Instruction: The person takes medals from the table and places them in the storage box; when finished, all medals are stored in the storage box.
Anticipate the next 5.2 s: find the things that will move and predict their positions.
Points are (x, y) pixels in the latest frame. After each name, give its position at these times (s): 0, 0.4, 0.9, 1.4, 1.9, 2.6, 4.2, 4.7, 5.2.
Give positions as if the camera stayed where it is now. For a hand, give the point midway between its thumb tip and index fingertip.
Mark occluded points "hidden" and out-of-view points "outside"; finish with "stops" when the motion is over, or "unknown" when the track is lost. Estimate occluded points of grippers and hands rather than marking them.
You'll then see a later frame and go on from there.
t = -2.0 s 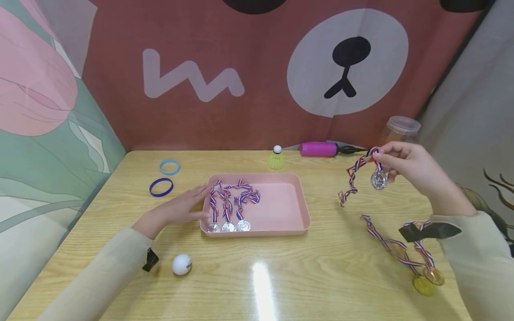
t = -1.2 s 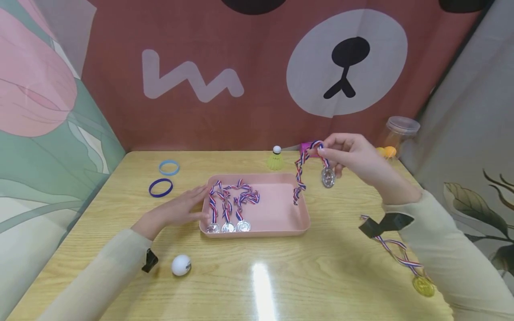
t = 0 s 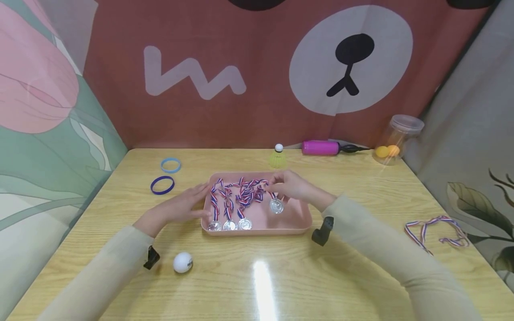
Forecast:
silver medal with striped ribbon: (276, 206) (272, 219) (263, 224) stops
bronze medal with striped ribbon: hidden hidden (439, 276) (439, 276) (439, 276) hidden hidden (431, 267) (411, 234)
right hand: (270, 190) (267, 203) (263, 210) (263, 210) (264, 211) (303, 194) unknown

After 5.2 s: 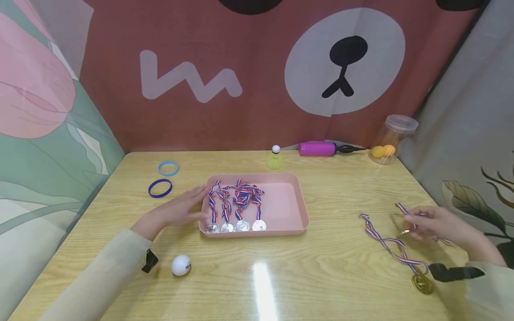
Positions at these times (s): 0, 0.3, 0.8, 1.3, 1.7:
bronze medal with striped ribbon: (406, 232) (395, 215) (384, 188) (381, 172) hidden
right hand: (411, 221) (406, 209) (400, 183) (387, 154) unknown

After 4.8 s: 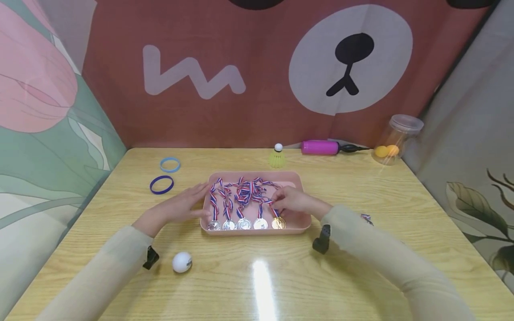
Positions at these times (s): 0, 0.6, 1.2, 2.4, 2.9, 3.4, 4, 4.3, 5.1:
gold medal with striped ribbon: hidden hidden hidden (423, 285) (420, 281) (417, 277) (392, 241) (382, 224) (338, 195)
right hand: (274, 208) (274, 208) (292, 188) (398, 237) unknown

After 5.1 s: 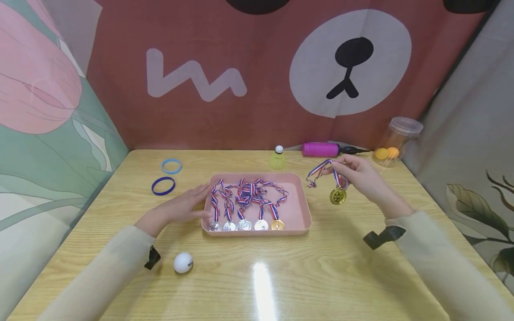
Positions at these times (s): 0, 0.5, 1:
gold medal with striped ribbon: (338, 196) (305, 201) (298, 220)
right hand: (335, 168) (302, 177) (292, 198)

